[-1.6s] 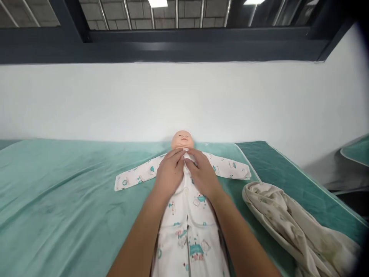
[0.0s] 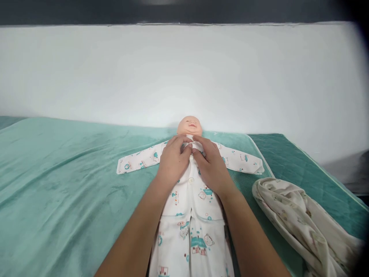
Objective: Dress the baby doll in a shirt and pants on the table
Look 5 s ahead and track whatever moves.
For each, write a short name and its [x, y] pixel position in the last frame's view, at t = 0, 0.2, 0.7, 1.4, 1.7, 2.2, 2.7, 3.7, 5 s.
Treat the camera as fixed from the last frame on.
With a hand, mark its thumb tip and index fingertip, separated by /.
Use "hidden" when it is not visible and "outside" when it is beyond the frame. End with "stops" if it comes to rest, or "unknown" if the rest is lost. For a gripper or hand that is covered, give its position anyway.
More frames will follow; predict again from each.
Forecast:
white baby shirt with teal print: [191, 177] [191, 177] [192, 176] [191, 177] [191, 177] [191, 176] [191, 177] [191, 175] [161, 178]
left hand: [189, 145]/[194, 142] [189, 145]/[195, 145] [187, 160]/[193, 155] [190, 161]/[194, 158] [191, 160]/[195, 159] [191, 173]/[193, 176] [192, 184]/[191, 186] [191, 183]/[191, 185] [166, 149]/[170, 142]
right hand: [196, 150]/[191, 138] [197, 150]/[194, 139] [202, 168]/[196, 161] [199, 168]/[189, 162] [200, 167]/[193, 163] [200, 172]/[199, 174] [197, 180]/[197, 182] [195, 184]/[196, 186] [216, 153]/[213, 144]

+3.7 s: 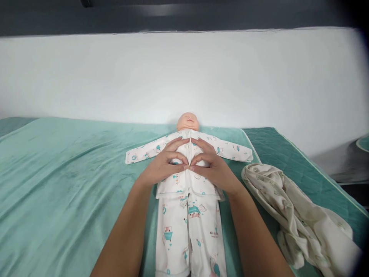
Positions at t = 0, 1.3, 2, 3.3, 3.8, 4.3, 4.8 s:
baby doll: [189, 143] [189, 143] [189, 143] [185, 145] [186, 147] [198, 147] [194, 150]
white baby shirt with teal print: [189, 164] [162, 168] [157, 162] [159, 176] [161, 176] [167, 174] [164, 174]
left hand: [188, 166]/[188, 168] [167, 142]/[170, 136] [151, 144]/[159, 140] [158, 151]/[159, 140] [150, 148]/[154, 141] [147, 156]/[154, 146] [152, 154]/[152, 143]
right hand: [191, 167]/[192, 169] [210, 143]/[208, 137] [217, 136]/[208, 131] [163, 149]/[161, 145] [167, 147]/[162, 145] [178, 140]/[171, 138] [173, 144]/[166, 141]

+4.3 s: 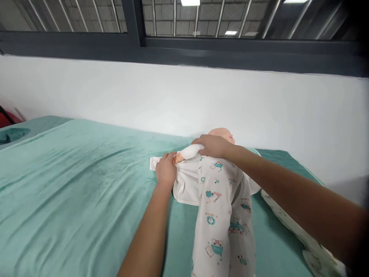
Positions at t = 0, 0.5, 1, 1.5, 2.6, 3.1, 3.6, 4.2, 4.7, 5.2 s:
baby doll: [219, 159] [215, 161] [210, 159] [208, 157] [201, 154] [200, 152] [198, 151] [193, 150] [200, 159] [200, 159]
white baby shirt with teal print: [187, 182] [185, 181] [181, 181] [178, 189] [237, 183] [236, 179] [234, 176] [237, 177] [255, 181] [255, 181]
white baby pants with teal print: [224, 218] [224, 218] [224, 218] [224, 218] [224, 218] [224, 218] [224, 218] [224, 218] [224, 218] [212, 208]
left hand: [170, 162]/[176, 153] [175, 160]/[175, 151] [175, 158]/[176, 152] [181, 160]/[186, 149] [232, 164]/[233, 159] unknown
right hand: [201, 150]/[193, 148] [196, 153]/[189, 150] [220, 150]/[215, 147] [231, 160]/[230, 154] [241, 160]/[238, 156] [245, 160]/[240, 154] [249, 160]/[244, 154] [266, 160]/[264, 153] [229, 160]/[227, 150] [217, 166]/[217, 153]

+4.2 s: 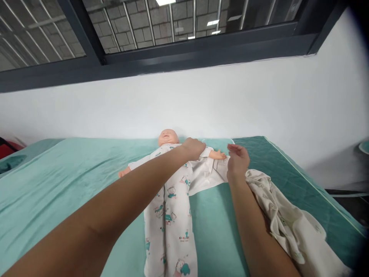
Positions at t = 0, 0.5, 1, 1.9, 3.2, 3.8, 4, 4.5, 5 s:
baby doll: [168, 152] [176, 160] stops
white baby pants with teal print: [170, 215] [170, 215] [170, 206] [173, 220] [177, 229] [179, 211] [184, 216] [180, 214] [179, 269]
left hand: [198, 157]/[201, 151] [178, 151]/[180, 147] [169, 161]/[167, 159] [167, 167]/[163, 170] [151, 196]/[150, 201] [158, 190]/[157, 193] [162, 218]/[160, 219] [157, 208]/[162, 201] outside
right hand: [230, 153]/[229, 145] [192, 158]/[191, 149] [179, 166]/[181, 153] [179, 172]/[186, 176] [186, 191]/[197, 195] [186, 177]/[187, 179] [190, 187]/[189, 187] outside/[185, 231] outside

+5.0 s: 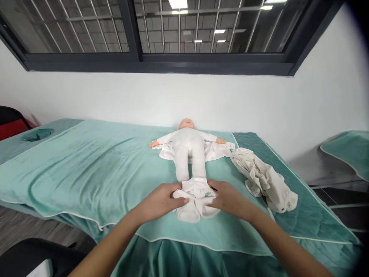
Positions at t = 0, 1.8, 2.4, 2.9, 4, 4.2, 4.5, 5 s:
baby doll: [189, 142] [132, 139] stops
white baby shirt with teal print: [216, 151] [216, 151] [216, 151] [216, 151] [216, 151] [216, 151] [205, 155] [194, 139]
white baby pants with teal print: [195, 199] [153, 179] [148, 190] [161, 173] [189, 165] [180, 172] [182, 156] [182, 155]
left hand: [188, 200]/[183, 203] [122, 140]/[124, 147] [147, 162]/[150, 162] [123, 146]/[111, 141] [188, 167]/[188, 155] [183, 162]/[185, 158] [188, 144]/[190, 137] [182, 134]/[183, 133]
right hand: [204, 202]/[209, 196] [138, 127]/[146, 123] [150, 179]/[155, 174] [144, 143]/[164, 139] [186, 117]/[185, 127] [186, 133]/[188, 128] [203, 138]/[204, 133] [196, 144]/[196, 139]

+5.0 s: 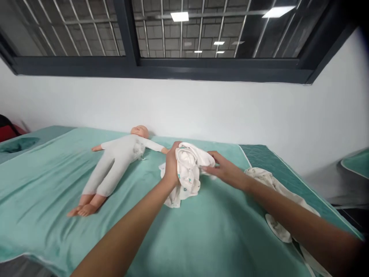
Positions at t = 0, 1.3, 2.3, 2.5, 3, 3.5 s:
white baby shirt with teal print: [201, 160] outside hidden hidden hidden hidden
white baby pants with teal print: [184, 175] outside hidden hidden hidden hidden
bundle of cream baby clothes: [285, 202] [285, 202] [284, 202] [279, 203] [208, 188] [210, 191]
left hand: [186, 152]/[186, 151] outside [168, 258]/[167, 246] [214, 201]/[214, 197] [197, 177]/[187, 167] [194, 177]/[194, 171]
right hand: [203, 167]/[202, 159] [184, 236]/[179, 238] [270, 197]/[283, 186] [259, 192]/[264, 178] [207, 186]/[202, 185] [200, 176]/[203, 165]

